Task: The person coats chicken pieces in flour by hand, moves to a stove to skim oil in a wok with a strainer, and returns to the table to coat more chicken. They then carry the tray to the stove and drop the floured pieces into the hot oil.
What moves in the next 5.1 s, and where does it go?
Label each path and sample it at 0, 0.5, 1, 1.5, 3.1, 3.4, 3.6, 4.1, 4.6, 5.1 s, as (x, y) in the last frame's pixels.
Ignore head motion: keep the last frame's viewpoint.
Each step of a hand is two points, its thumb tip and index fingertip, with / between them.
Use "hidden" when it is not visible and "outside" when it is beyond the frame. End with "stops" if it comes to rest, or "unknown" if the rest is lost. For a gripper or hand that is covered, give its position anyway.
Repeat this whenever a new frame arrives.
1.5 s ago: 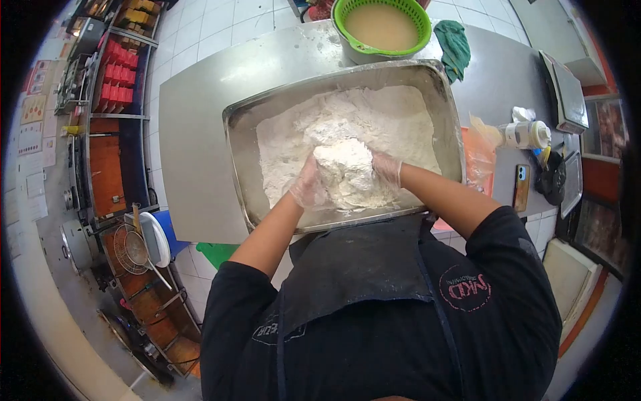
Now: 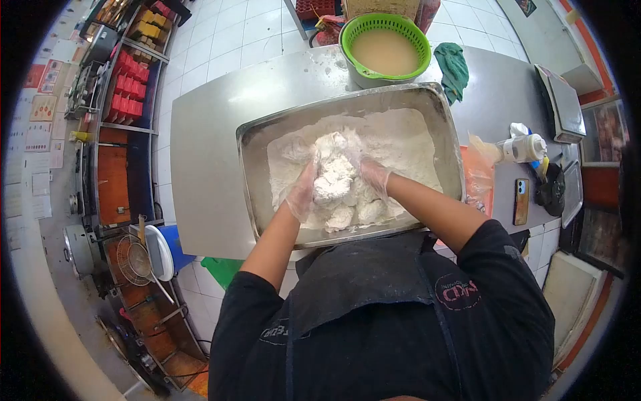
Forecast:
heap of floured chicken pieces: (337, 175) (349, 177) (349, 169) (342, 163) (351, 170) (349, 172) (348, 170) (353, 168) (343, 161) (350, 172)
left hand: (324, 153)/(340, 152) (308, 155)/(315, 153) (323, 161)/(343, 166) (329, 156)/(343, 150) (329, 151)/(344, 156) (321, 171)/(314, 175) (321, 156)/(327, 153) (331, 172)/(339, 173) (351, 159)/(356, 149) (368, 178)/(371, 163)
right hand: (344, 150)/(335, 159) (382, 162)/(378, 153) (359, 176)/(360, 177) (347, 180)/(334, 160) (371, 158)/(368, 146) (358, 148)/(357, 143) (354, 141)/(346, 133) (379, 152)/(371, 148) (347, 160)/(336, 156) (347, 176)/(338, 169)

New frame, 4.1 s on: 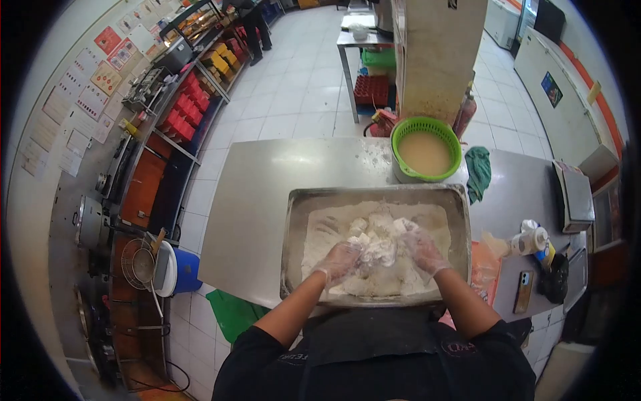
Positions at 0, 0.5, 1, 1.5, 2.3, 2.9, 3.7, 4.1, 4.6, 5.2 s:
left hand: (361, 247)/(367, 249) (381, 239)/(386, 232) (392, 255)/(397, 244) (396, 273)/(400, 268) (410, 286)/(408, 282) (375, 275)/(380, 271) (369, 228)/(363, 225) (376, 240)/(368, 237) (369, 237)/(381, 240) (361, 245)/(371, 232)
right hand: (404, 236)/(398, 233) (377, 239)/(368, 234) (376, 250)/(369, 245) (400, 228)/(402, 217) (402, 236)/(394, 219) (397, 239)/(401, 216) (359, 288)/(382, 284) (364, 289)/(369, 287) (352, 298)/(354, 294) (365, 263)/(364, 243)

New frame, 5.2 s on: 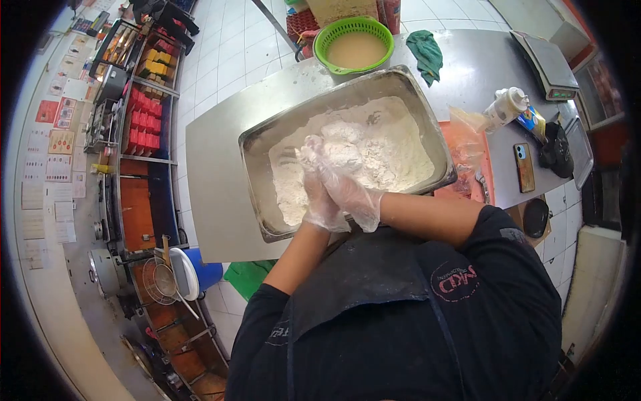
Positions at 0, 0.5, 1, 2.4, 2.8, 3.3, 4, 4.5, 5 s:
steel tray of flour: (346, 152) (346, 152) (336, 162) outside outside outside outside stops
heap of floured chicken pieces: (347, 150) (347, 150) (329, 177) outside outside outside outside stops
left hand: (307, 155)/(317, 140) (302, 187)/(297, 175) (246, 204)/(253, 205) outside outside outside outside outside outside
right hand: (314, 170)/(309, 151) (374, 155)/(365, 144) (445, 126)/(446, 117) (192, 386)/(191, 381) outside/(205, 399) (187, 395)/(188, 393) (181, 394)/(182, 392) stops

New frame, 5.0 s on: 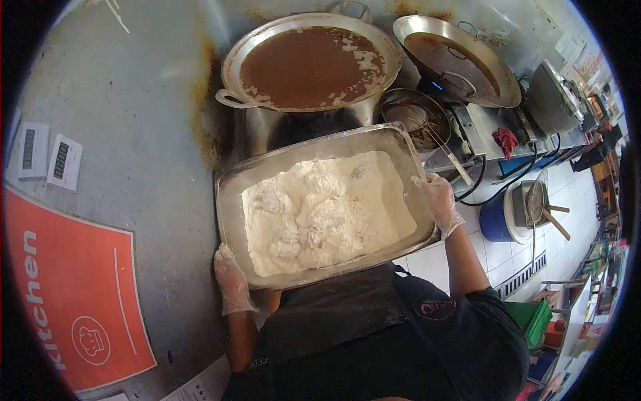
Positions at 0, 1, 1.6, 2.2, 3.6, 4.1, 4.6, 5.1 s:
floured chicken piece: hidden hidden (323, 185) (335, 188) (363, 188) (353, 184) (335, 194) (334, 196)
floured chicken piece: hidden hidden hidden (320, 209) (266, 199) (282, 186) (306, 201) (309, 201)
left hand: (225, 246)/(228, 245) (230, 249)/(219, 247) (265, 240)/(255, 223) (335, 224)/(330, 220) (241, 199)/(256, 195) (274, 195)/(277, 200) (296, 198)/(297, 206) (295, 207)/(298, 211)
right hand: (415, 181)/(417, 185) (423, 190)/(428, 185) (341, 200)/(330, 185) (337, 196)/(338, 178) (371, 181)/(375, 179) (353, 182)/(357, 178) (336, 196)/(337, 190) (333, 195)/(335, 185)

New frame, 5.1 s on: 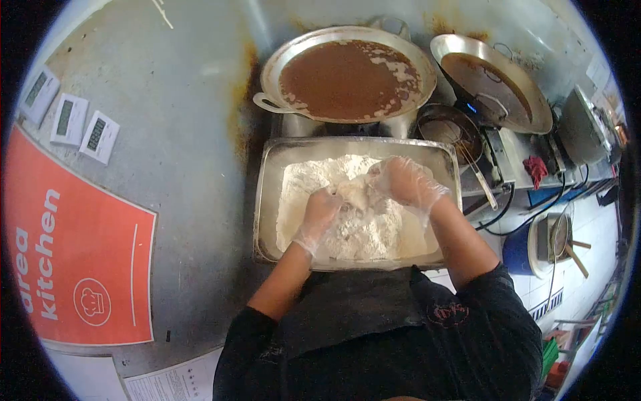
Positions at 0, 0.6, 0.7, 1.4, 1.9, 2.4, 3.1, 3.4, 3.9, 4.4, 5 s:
floured chicken piece: (379, 187) (374, 99) (380, 104) (386, 98) hidden hidden hidden hidden hidden hidden hidden
floured chicken piece: (351, 193) (336, 194) (338, 190) (340, 87) (352, 99) hidden hidden hidden hidden hidden hidden
floured chicken piece: hidden hidden hidden hidden hidden (382, 183) (391, 182) (394, 185) (379, 183) (363, 186) (368, 187)
floured chicken piece: hidden hidden hidden hidden hidden hidden (314, 186) (324, 189) (340, 183) (342, 191) (312, 209)
left hand: (337, 195)/(339, 201) (323, 198)/(316, 204) (325, 197)/(320, 203) (333, 75)/(329, 84) (354, 71)/(335, 83) (340, 193)/(327, 196) (305, 190)/(302, 188) (319, 187)/(313, 185) (345, 190)/(333, 188) (344, 184)/(335, 185) (311, 183)/(312, 178)
right hand: (379, 184)/(382, 177) (380, 89)/(382, 89) (387, 89)/(391, 87) (424, 189)/(432, 188) (428, 202)/(431, 198) (377, 191)/(383, 183) (385, 183)/(397, 179) (396, 192)/(403, 184) (376, 187)/(384, 178) (366, 192)/(374, 183) (374, 192)/(363, 175)

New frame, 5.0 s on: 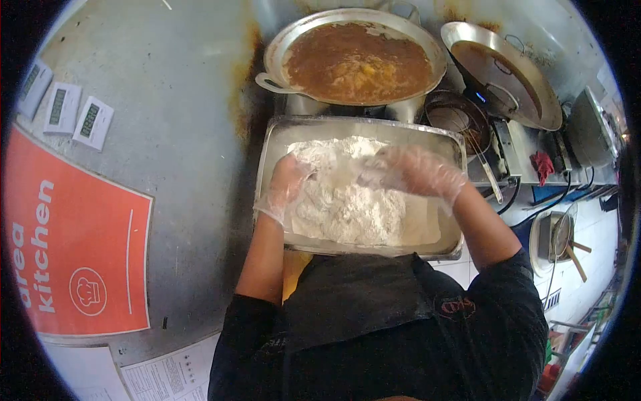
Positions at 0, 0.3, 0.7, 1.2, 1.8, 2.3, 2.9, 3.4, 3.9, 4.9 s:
floured chicken piece: (373, 172) (406, 66) (413, 66) (418, 57) hidden hidden hidden hidden hidden hidden
floured chicken piece: (314, 192) (320, 183) (337, 162) (333, 69) hidden hidden hidden hidden hidden hidden
floured chicken piece: hidden hidden hidden hidden (412, 179) (397, 195) (399, 195) (405, 190) (411, 183) (412, 178)
floured chicken piece: hidden hidden hidden hidden hidden hidden (350, 185) (351, 197) (342, 196) (343, 170)
left hand: (314, 166)/(315, 161) (313, 177)/(317, 172) (326, 167)/(322, 160) (325, 59)/(315, 61) (376, 109)/(356, 102) (336, 185)/(328, 182) (353, 179)/(345, 181) (349, 186)/(352, 184) (338, 189)/(342, 190) (344, 171)/(336, 168)
right hand: (379, 177)/(368, 159) (422, 77)/(411, 71) (417, 60)/(419, 53) (436, 162)/(434, 144) (414, 194)/(422, 183) (397, 209)/(399, 200) (407, 207)/(403, 194) (414, 192)/(412, 182) (414, 186)/(421, 179) (417, 179)/(426, 174)

